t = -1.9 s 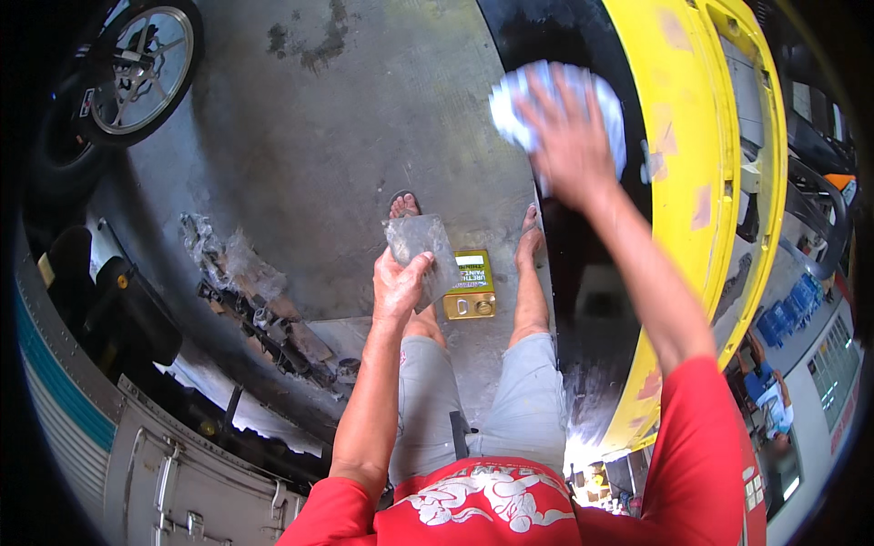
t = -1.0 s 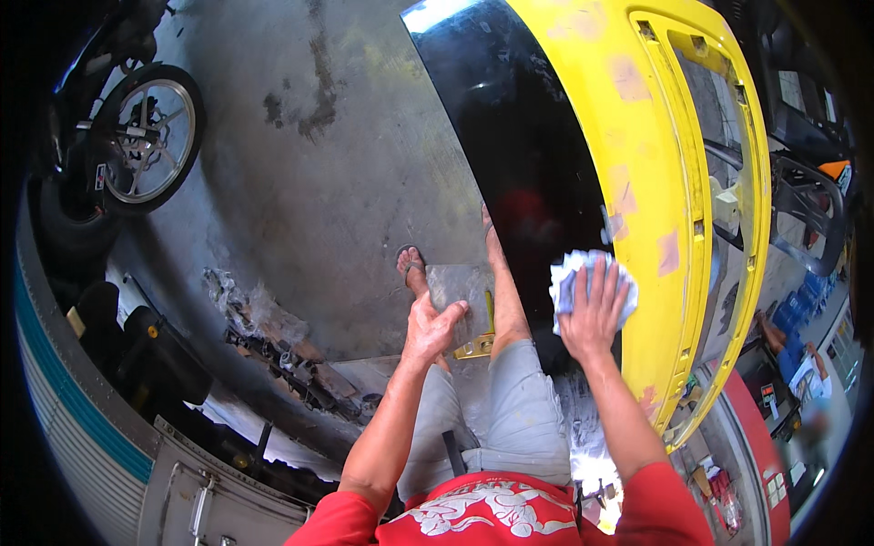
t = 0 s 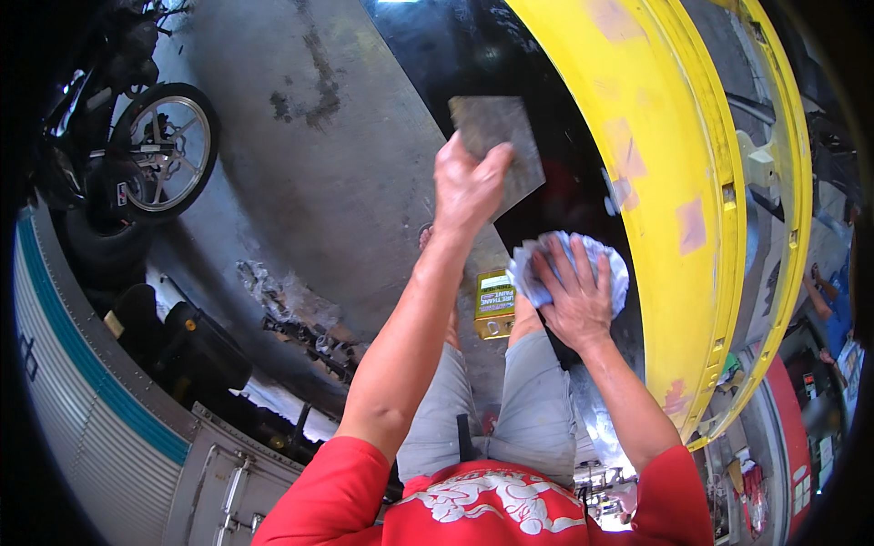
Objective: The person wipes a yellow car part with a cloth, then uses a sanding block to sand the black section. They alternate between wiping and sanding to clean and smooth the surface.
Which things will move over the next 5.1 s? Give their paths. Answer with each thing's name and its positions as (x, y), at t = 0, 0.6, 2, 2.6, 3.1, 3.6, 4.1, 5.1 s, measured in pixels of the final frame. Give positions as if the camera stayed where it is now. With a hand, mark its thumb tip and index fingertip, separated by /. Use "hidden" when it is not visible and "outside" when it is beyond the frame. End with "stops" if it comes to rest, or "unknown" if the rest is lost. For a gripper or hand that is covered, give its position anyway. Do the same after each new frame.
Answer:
white-blue cloth: (569, 274) (587, 314) (545, 127) (463, 68) (426, 45) (467, 122) (514, 174) (477, 86)
flat gray sanding block: (498, 147) (535, 168) (362, 227) (355, 248) (356, 230) (367, 190) (340, 117) (353, 46)
left hand: (505, 151)/(496, 143) (547, 167)/(539, 153) (367, 230)/(363, 221) (357, 249)/(359, 241) (359, 234)/(363, 226) (368, 196)/(373, 188) (346, 117)/(350, 118) (350, 40)/(350, 43)
right hand: (548, 298)/(540, 259) (564, 327)/(559, 295) (513, 150)/(518, 94) (452, 101)/(434, 55) (420, 73)/(392, 48) (460, 153)/(430, 119) (505, 203)/(477, 162) (469, 122)/(444, 84)

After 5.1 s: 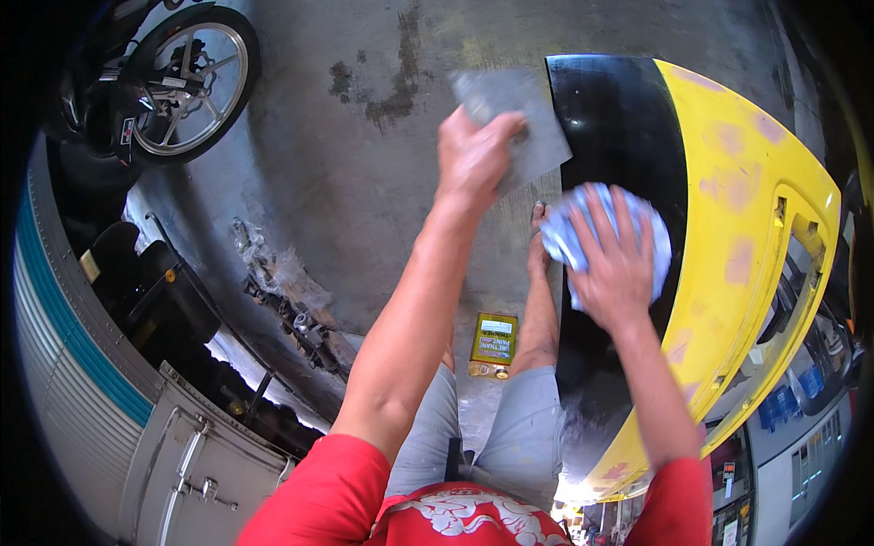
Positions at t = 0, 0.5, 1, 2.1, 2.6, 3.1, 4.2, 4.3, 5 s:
white-blue cloth: (606, 240) (593, 288) (664, 215) (609, 370) (603, 372) (603, 371) (631, 293) (639, 258) (652, 95)
flat gray sanding block: (513, 124) (425, 271) (449, 276) (657, 233) (633, 227) (642, 223) (500, 246) (490, 249) (450, 237)
left hand: (517, 120)/(507, 112) (429, 266)/(429, 256) (452, 277)/(454, 267) (658, 244)/(655, 220) (656, 215)/(647, 191) (649, 233)/(644, 212) (520, 249)/(515, 235) (500, 250)/(497, 234) (454, 246)/(455, 233)
right hand: (582, 266)/(580, 220) (569, 292)/(574, 247) (629, 218)/(658, 175) (579, 374)/(610, 350) (577, 374)/(605, 347) (576, 376)/(604, 348) (602, 306)/(627, 268) (612, 275)/(632, 233) (609, 96)/(636, 53)

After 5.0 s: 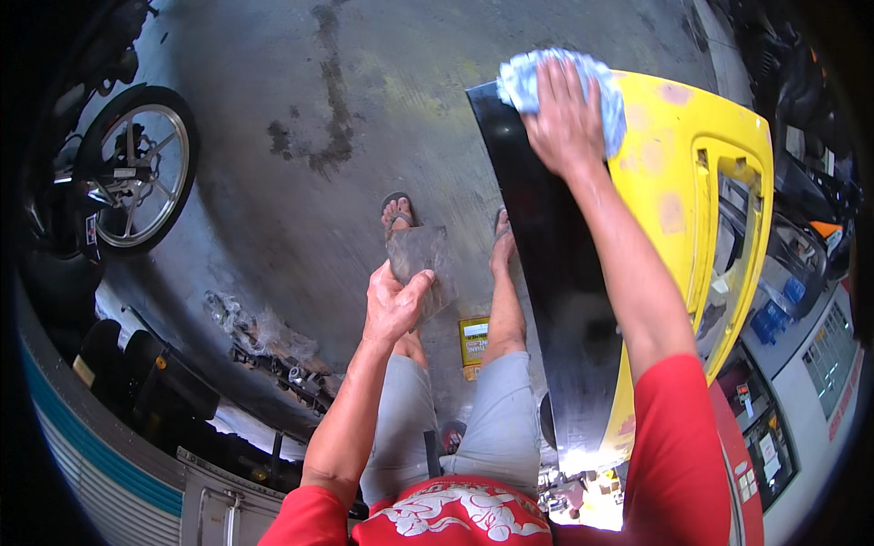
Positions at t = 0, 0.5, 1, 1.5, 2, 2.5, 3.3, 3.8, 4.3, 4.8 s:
white-blue cloth: (564, 98) (557, 119) (516, 125) (589, 296) (584, 294) (581, 291) (582, 287) (553, 92) (544, 82) (494, 89)
flat gray sanding block: (421, 266) (395, 266) (414, 222) (499, 123) (548, 98) (526, 108) (577, 141) (401, 229) (386, 256) (367, 261)
left hand: (426, 274)/(423, 261) (399, 268)/(398, 257) (425, 225)/(421, 216) (503, 118)/(493, 107) (545, 95)/(527, 79) (540, 88)/(515, 74) (587, 140)/(577, 120) (405, 229)/(401, 216) (390, 260)/(388, 249) (370, 263)/(368, 253)
right hand: (526, 109)/(543, 65) (543, 145)/(536, 96) (493, 154)/(486, 108) (570, 311)/(567, 282) (562, 310)/(561, 280) (557, 303)/(564, 271) (555, 300)/(566, 265) (519, 101)/(530, 55) (507, 92)/(518, 49) (468, 113)/(457, 83)

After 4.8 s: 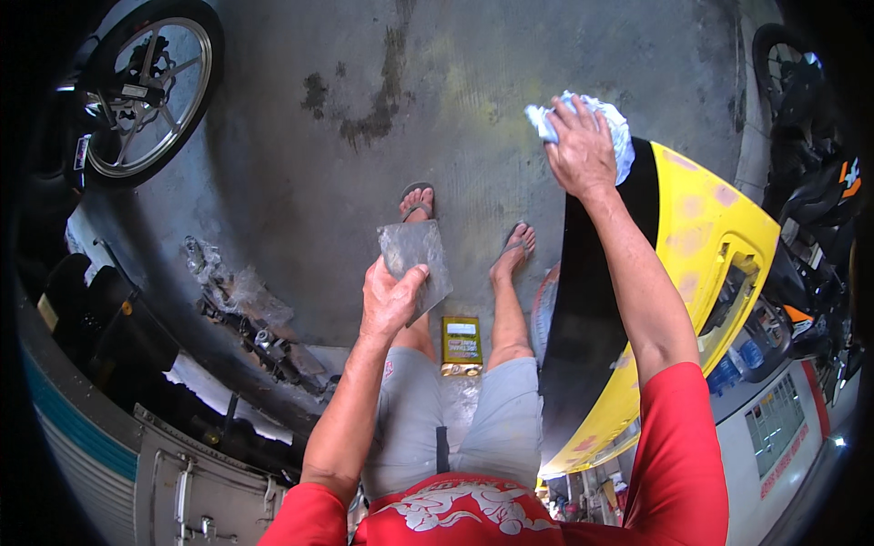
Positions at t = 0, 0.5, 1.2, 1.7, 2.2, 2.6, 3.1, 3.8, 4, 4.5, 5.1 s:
white-blue cloth: (583, 134) (581, 159) (589, 213) (630, 288) (618, 179) (583, 346) (583, 299) (613, 224) (589, 176) (582, 343) (576, 340)
flat gray sanding block: (415, 265) (432, 268) (504, 268) (498, 293) (474, 294) (466, 300) (371, 312) (396, 268) (388, 242) (558, 184) (604, 187)
left hand: (420, 268)/(416, 255) (437, 276)/(436, 262) (512, 277)/(505, 270) (506, 301)/(498, 299) (483, 300)/(476, 294) (469, 304)/(458, 303) (378, 320)/(363, 312) (396, 280)/(386, 276) (396, 240)/(383, 243) (570, 190)/(559, 170) (611, 195)/(611, 176)
right hand: (551, 146)/(550, 113) (547, 177)/(550, 143) (570, 238)/(564, 197) (610, 297)/(638, 263) (582, 185)/(611, 149) (560, 345)/(588, 327) (554, 306)/(589, 282) (578, 213)/(629, 189) (548, 173)/(583, 135) (559, 340)/(587, 324) (552, 336)/(579, 321)

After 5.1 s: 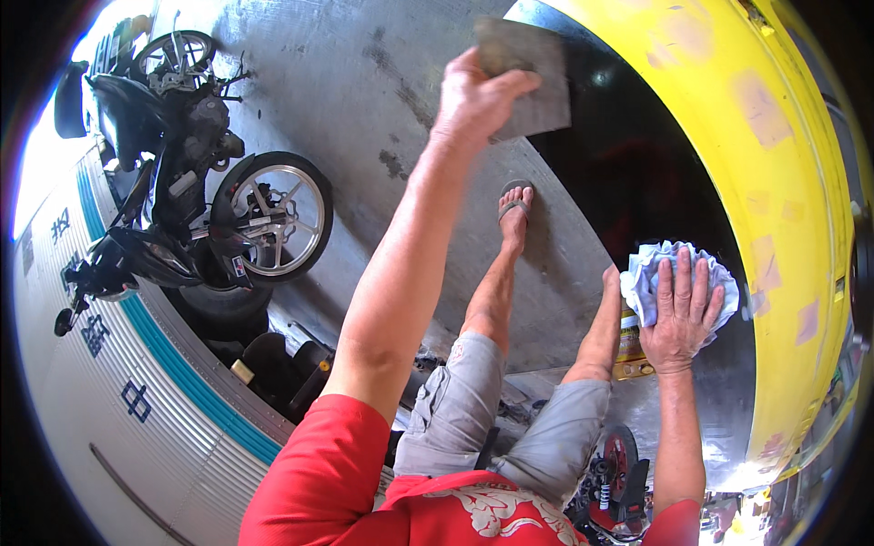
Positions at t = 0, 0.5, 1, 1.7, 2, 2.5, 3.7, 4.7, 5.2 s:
white-blue cloth: (679, 288) (679, 226) (509, 63) (528, 274) (516, 315) (708, 436) (715, 437) (815, 324) (814, 358)
flat gray sanding block: (523, 79) (506, 101) (428, 218) (490, 268) (422, 216) (637, 334) (811, 297) (771, 281) (754, 218)
left hand: (534, 78)/(526, 63) (508, 103)/(500, 90) (432, 220)/(432, 209) (503, 264)/(508, 264) (422, 203)/(425, 201) (628, 353)/(620, 348) (815, 298)/(816, 266) (782, 275)/(774, 233) (763, 211)/(748, 181)
right hand: (647, 293)/(666, 258) (645, 236)/(668, 185) (480, 91)/(466, 50) (527, 279)/(541, 243) (525, 317)/(533, 286) (717, 441)/(726, 420) (720, 453)/(720, 438) (800, 319)/(818, 289) (801, 363)/(819, 338)

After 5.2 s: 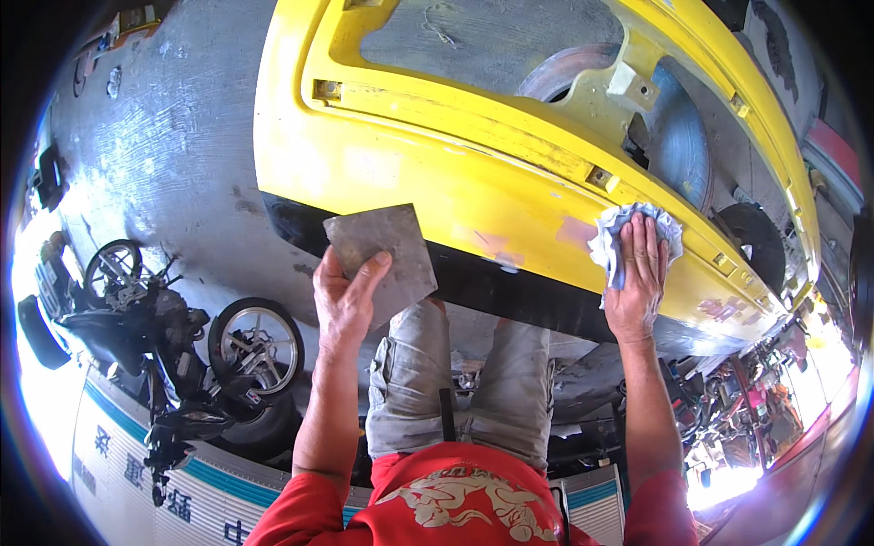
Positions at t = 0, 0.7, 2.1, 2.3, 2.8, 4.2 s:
white-blue cloth: (635, 243) (618, 220) (617, 221) (617, 222) (597, 221) (355, 122)
flat gray sanding block: (382, 259) (402, 258) (381, 256) (387, 256) (386, 264) (342, 255)
left hand: (380, 254)/(373, 237) (406, 256)/(397, 242) (384, 252)/(377, 240) (391, 256)/(382, 240) (388, 266)/(381, 247) (341, 256)/(339, 243)
right hand: (618, 257)/(628, 223) (576, 204)/(611, 196) (586, 208)/(615, 196) (593, 211)/(618, 197) (566, 220)/(584, 173) (320, 143)/(308, 92)

